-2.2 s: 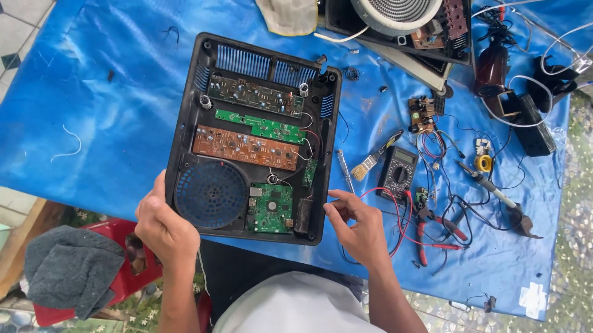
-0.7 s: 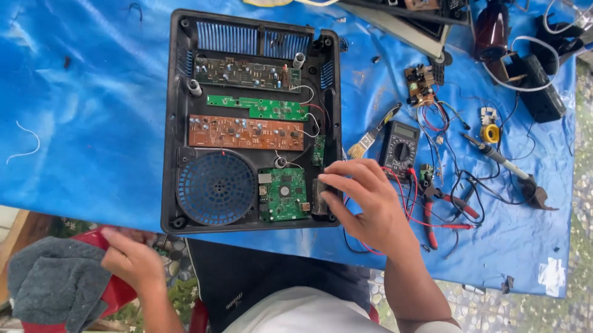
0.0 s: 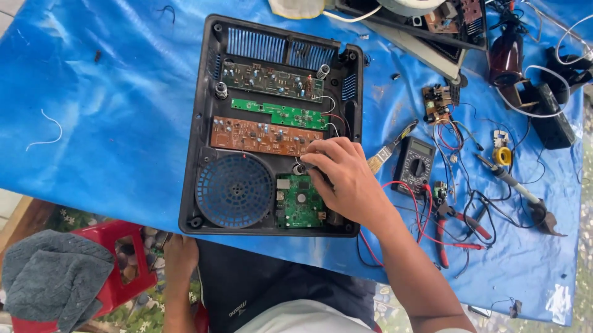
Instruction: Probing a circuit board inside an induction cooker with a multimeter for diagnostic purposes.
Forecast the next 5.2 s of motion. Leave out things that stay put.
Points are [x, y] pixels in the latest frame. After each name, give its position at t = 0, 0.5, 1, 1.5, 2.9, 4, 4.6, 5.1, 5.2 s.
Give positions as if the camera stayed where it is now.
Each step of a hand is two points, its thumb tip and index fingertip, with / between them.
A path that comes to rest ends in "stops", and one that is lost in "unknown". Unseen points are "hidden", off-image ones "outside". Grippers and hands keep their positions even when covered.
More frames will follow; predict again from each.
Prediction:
thin white circuit board wire: [301, 161] [283, 164] [276, 164] [279, 160] [295, 167] [289, 166] stops
left hand: [184, 224]/[187, 226] [182, 222]/[194, 228] [185, 225]/[190, 223] [186, 230]/[191, 226] [186, 231]/[188, 230] [165, 222]/[155, 206] [185, 213]/[181, 190] stops
right hand: [313, 170]/[304, 164] [312, 160]/[295, 163] [310, 158]/[287, 165] [316, 160]/[291, 158] [319, 158]/[311, 155] [303, 164]/[301, 155] [303, 162]/[309, 151] stops

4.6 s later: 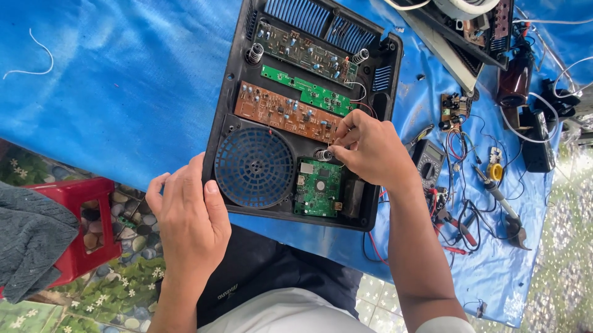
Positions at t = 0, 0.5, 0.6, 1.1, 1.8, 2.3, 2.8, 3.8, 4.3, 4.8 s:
right hand: [331, 148]/[340, 138] [333, 151]/[335, 142] [334, 150]/[336, 139] [333, 144]/[337, 144] [344, 164]/[342, 158] [332, 165]/[333, 162] [330, 159]/[334, 153] [329, 158]/[325, 148] stops

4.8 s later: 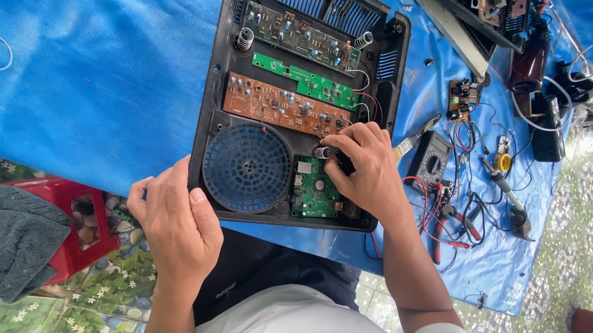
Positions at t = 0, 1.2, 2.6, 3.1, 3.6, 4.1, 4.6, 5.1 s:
right hand: [330, 157]/[324, 143] [332, 153]/[328, 140] [326, 165]/[331, 143] [324, 166]/[332, 142] [324, 166]/[334, 141] [322, 161]/[329, 127] [318, 166]/[329, 129] [321, 174]/[334, 128]

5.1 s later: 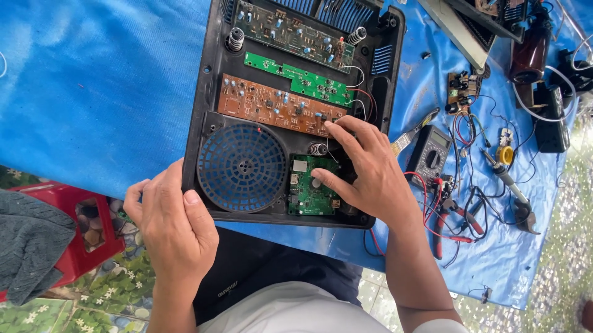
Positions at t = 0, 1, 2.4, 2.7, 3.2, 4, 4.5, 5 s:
black induction cooker base with circuit boards: [291, 102] [305, 98] stops
red multimeter probe: [461, 239] hidden hidden hidden hidden [467, 245] [507, 251] [485, 249]
black multimeter probe: [474, 209] [474, 209] [474, 209] [474, 209] [474, 209] [474, 209] [474, 209] [510, 228]
left hand: [188, 193]/[185, 163] [20, 262]/[74, 249] [198, 192]/[196, 201] [200, 194]/[197, 201] [205, 197]/[201, 200] [206, 204]/[203, 202] stops
right hand: [316, 172]/[327, 125] [437, 199]/[454, 170] [453, 198]/[462, 176] [449, 203]/[459, 186] [442, 238]/[449, 223] [461, 246]/[463, 235] [496, 250]/[498, 243] [470, 244]/[472, 240]

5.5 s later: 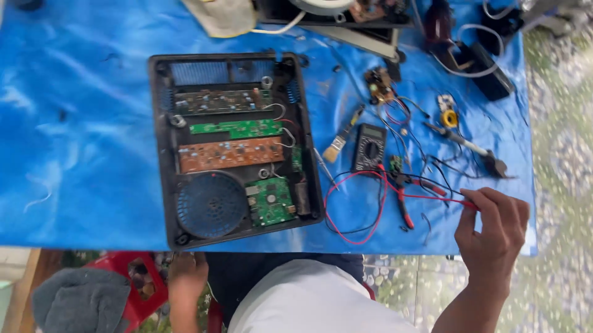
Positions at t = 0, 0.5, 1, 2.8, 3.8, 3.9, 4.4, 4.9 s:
red multimeter probe: [471, 205] [340, 217] [277, 243] hidden [191, 82] [186, 81] [181, 86] [184, 87]
black multimeter probe: [468, 195] [324, 224] [237, 240] [119, 231] [141, 111] [140, 108] [145, 105] [170, 105]
left hand: [197, 251]/[195, 245] [205, 262]/[185, 257] [256, 243]/[250, 236] [103, 266]/[117, 235] [107, 77]/[166, 95] [112, 76]/[162, 94] [122, 78]/[150, 101] [152, 75]/[161, 98]
right hand: [473, 200]/[463, 196] [325, 231]/[316, 231] [262, 261]/[240, 267] unknown

